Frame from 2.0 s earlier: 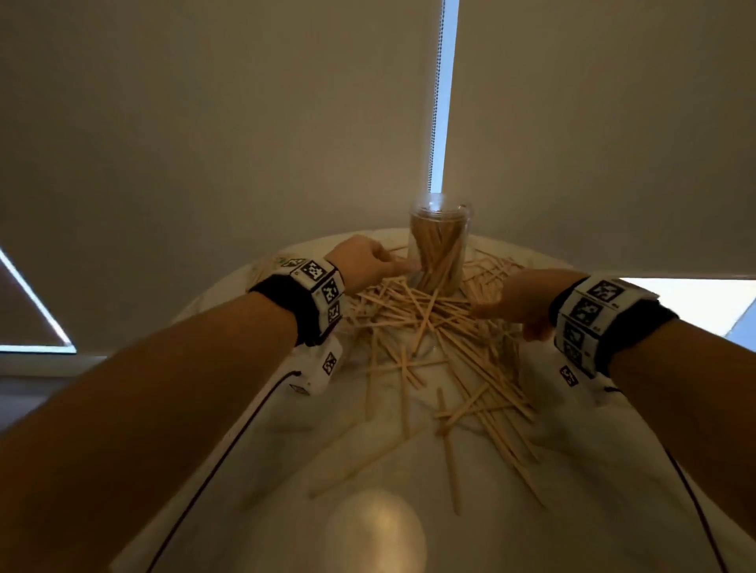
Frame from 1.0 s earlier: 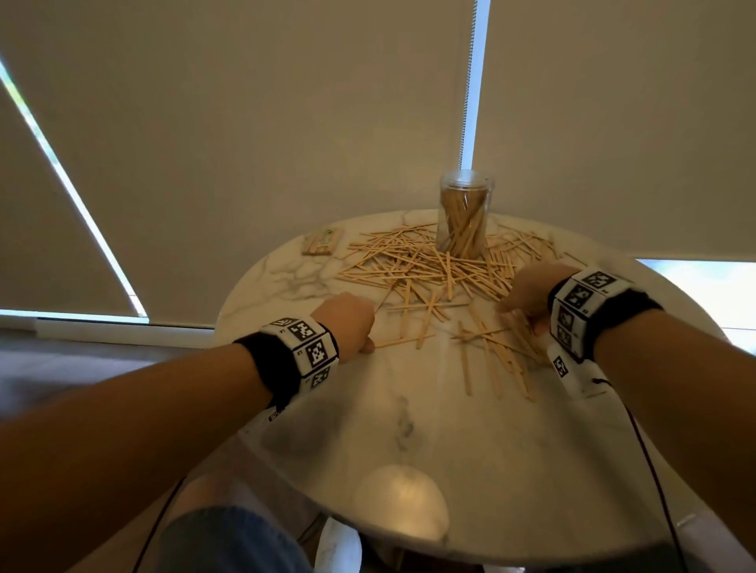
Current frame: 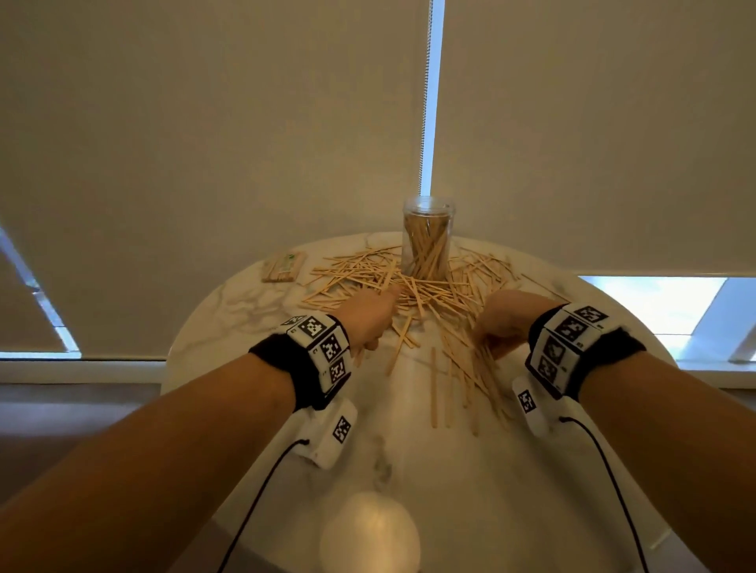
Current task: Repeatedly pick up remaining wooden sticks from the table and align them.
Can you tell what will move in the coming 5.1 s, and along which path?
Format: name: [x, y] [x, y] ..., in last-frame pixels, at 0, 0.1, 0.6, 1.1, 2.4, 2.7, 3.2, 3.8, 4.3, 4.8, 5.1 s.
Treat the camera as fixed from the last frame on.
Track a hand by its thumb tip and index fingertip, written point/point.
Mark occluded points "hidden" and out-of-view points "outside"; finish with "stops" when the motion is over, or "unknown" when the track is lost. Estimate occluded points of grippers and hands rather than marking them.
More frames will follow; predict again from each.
bundle of wooden sticks: [383, 301] [391, 303] [420, 300] [384, 302] [415, 300] [392, 296] [387, 306] [396, 303] [418, 268] [418, 240] [395, 220]
left hand: [393, 290]/[393, 315] [409, 294]/[405, 320] [436, 287]/[449, 303] [387, 276]/[397, 291] [413, 265]/[434, 282] [391, 262]/[407, 286] [394, 262]/[400, 288] [405, 262]/[407, 286] [421, 233]/[437, 254] [415, 204]/[429, 217] [393, 180]/[412, 202]
right hand: [475, 340]/[478, 345] [472, 330]/[476, 335] [428, 314]/[420, 318] [421, 373]/[477, 365] [415, 293]/[415, 309] [403, 300]/[409, 307] [587, 367]/[592, 360] [486, 334]/[486, 335] [472, 276]/[473, 272] [423, 225]/[424, 223] [420, 235]/[427, 222]

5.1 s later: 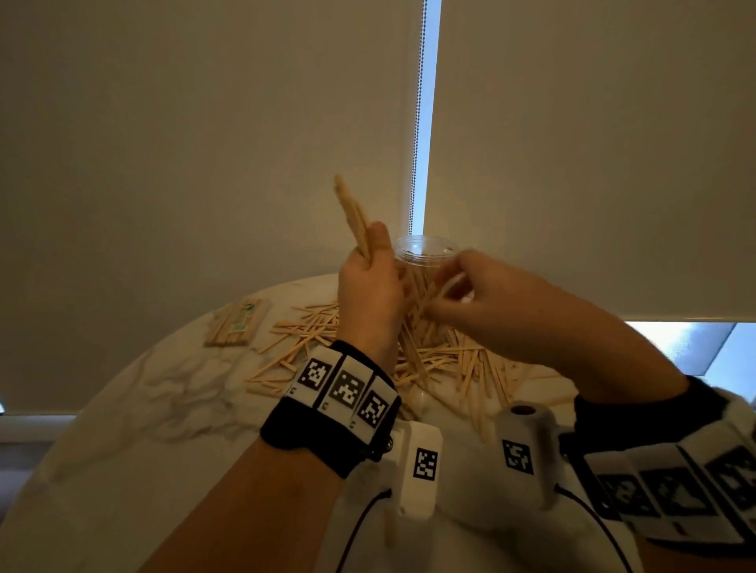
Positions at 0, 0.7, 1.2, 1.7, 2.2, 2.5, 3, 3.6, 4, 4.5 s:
bundle of wooden sticks: [380, 278] [428, 244] [429, 289] [442, 293] [447, 289] [422, 292] [419, 293] [411, 296] [477, 242] [437, 262]
left hand: [377, 222]/[405, 252] [452, 221]/[480, 242] [404, 188]/[435, 221] [464, 265]/[445, 289] [458, 236]/[453, 277] [415, 197]/[442, 243] [426, 245]/[409, 278] [417, 261]/[410, 283] [372, 248]/[379, 269] [456, 275]/[400, 245]
right hand: [418, 305]/[427, 282] [434, 273]/[437, 293] [443, 300]/[448, 301] [458, 304]/[465, 283] [452, 290]/[462, 301] [421, 300]/[420, 289] [424, 303]/[428, 290] [423, 268]/[450, 313] [494, 216]/[506, 271] [421, 236]/[443, 223]

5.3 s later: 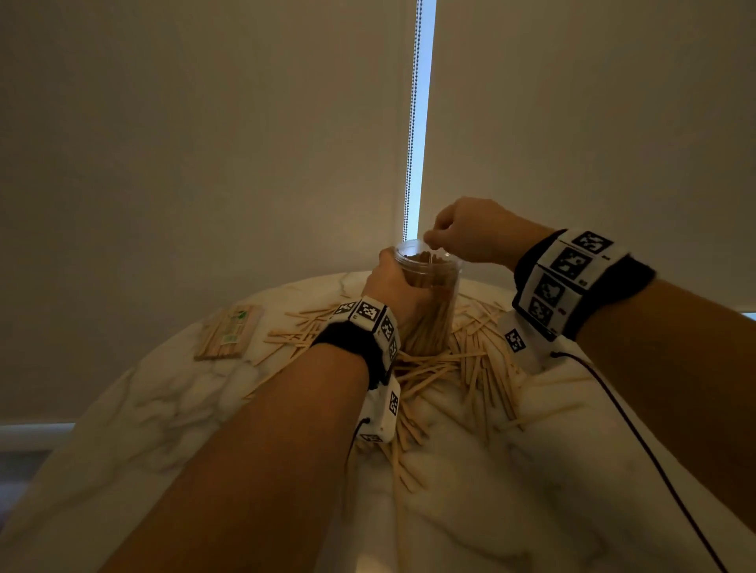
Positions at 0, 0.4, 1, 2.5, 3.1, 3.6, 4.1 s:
bundle of wooden sticks: hidden hidden hidden hidden [353, 404] [350, 405] [382, 402]
left hand: [448, 286]/[403, 254] [393, 352]/[348, 325] [414, 406]/[378, 372] [417, 469]/[350, 442] [340, 414]/[341, 430] [359, 408]/[368, 434] [392, 403]/[405, 406]
right hand: [427, 231]/[438, 243] [469, 259]/[473, 262] [430, 382]/[463, 387] [524, 500]/[535, 510] [548, 529]/[559, 530] [543, 496]/[542, 502] [434, 383]/[428, 400]

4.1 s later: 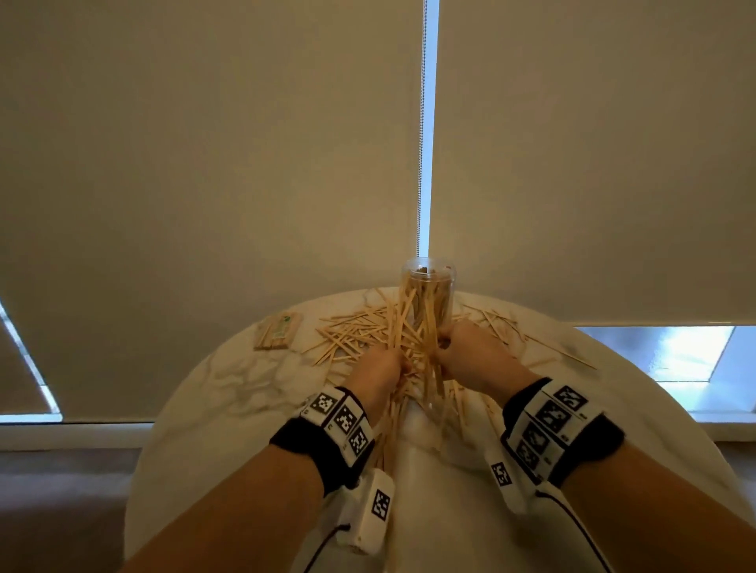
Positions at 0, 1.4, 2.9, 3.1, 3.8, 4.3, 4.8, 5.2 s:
bundle of wooden sticks: [393, 366] [360, 278] [455, 314] [447, 327] [452, 280] [445, 298] [436, 291] [452, 294]
left hand: [400, 368]/[409, 368] [360, 254]/[371, 268] [475, 331]/[463, 330] [469, 348]/[458, 295] [381, 223]/[401, 244] [446, 271]/[446, 293] [428, 250]/[439, 267] [454, 257]/[456, 291]
right hand: [429, 351]/[425, 363] [398, 346]/[405, 362] [458, 266]/[456, 302] [442, 292]/[448, 318] [494, 255]/[512, 293] [452, 261]/[467, 295] [454, 251]/[468, 293] [459, 255]/[479, 285]

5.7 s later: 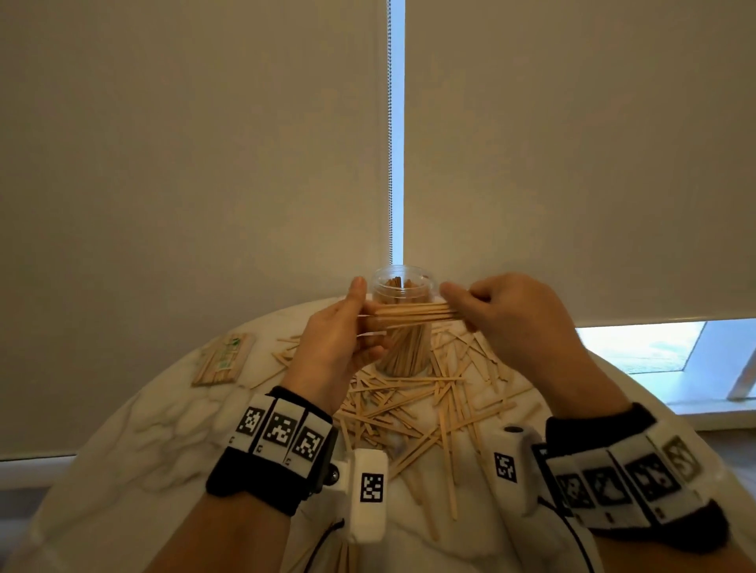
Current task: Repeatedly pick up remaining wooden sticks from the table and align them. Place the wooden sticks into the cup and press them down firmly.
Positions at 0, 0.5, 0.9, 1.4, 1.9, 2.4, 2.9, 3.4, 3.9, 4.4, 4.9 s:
bundle of wooden sticks: [423, 313] [406, 289] [409, 321] hidden hidden hidden hidden hidden hidden hidden hidden
pile of loose wooden sticks: [408, 402] [408, 402] [408, 402] [408, 402] [389, 407] [402, 425] [406, 499] [408, 499] [420, 501] [416, 486] [410, 511]
left hand: [363, 283]/[380, 309] [428, 304]/[368, 272] [411, 314]/[377, 276] [415, 323]/[370, 277] [361, 327]/[354, 311] [372, 366]/[370, 354] [375, 439]/[358, 425] [326, 479]/[274, 440] [374, 447]/[344, 416] [342, 374]/[337, 373] [336, 395]/[292, 424]
right hand: [444, 281]/[469, 332] [403, 257]/[435, 269] [402, 279]/[401, 281] [416, 231]/[414, 250] [423, 322]/[427, 318] [432, 365]/[434, 351] [423, 426]/[441, 413] [547, 381]/[556, 371] [463, 389]/[461, 390] [466, 375]/[445, 386] [437, 452]/[509, 466]

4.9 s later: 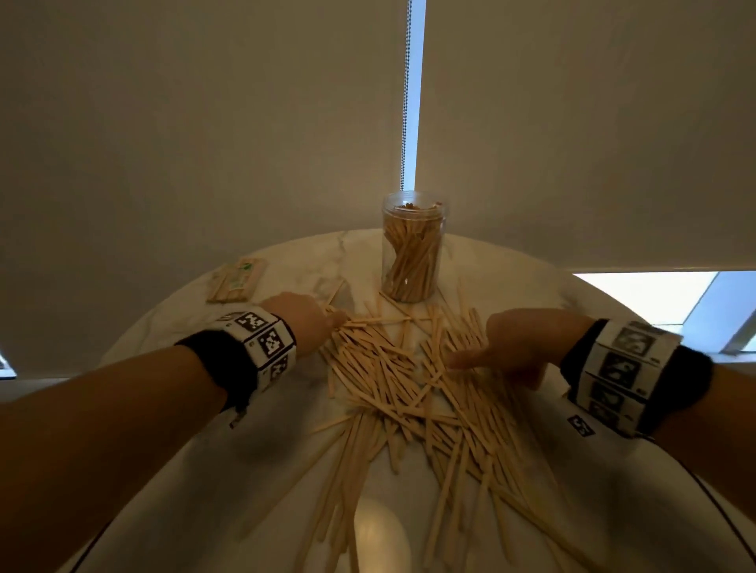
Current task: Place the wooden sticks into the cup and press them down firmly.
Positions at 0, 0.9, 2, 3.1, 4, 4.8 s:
bundle of wooden sticks: hidden [327, 345] [381, 223] [414, 209] [459, 210] [371, 233]
pile of loose wooden sticks: [413, 408] [426, 386] stops
left hand: [346, 310]/[305, 336] [334, 328]/[339, 338] [377, 189]/[391, 207] [419, 173]/[454, 214] [486, 213]/[469, 246] [274, 131]/[333, 190]
right hand: [440, 360]/[506, 377] [474, 342]/[483, 339] [398, 251]/[390, 250] [436, 188]/[437, 197] [476, 107]/[457, 55] [381, 289]/[385, 274]

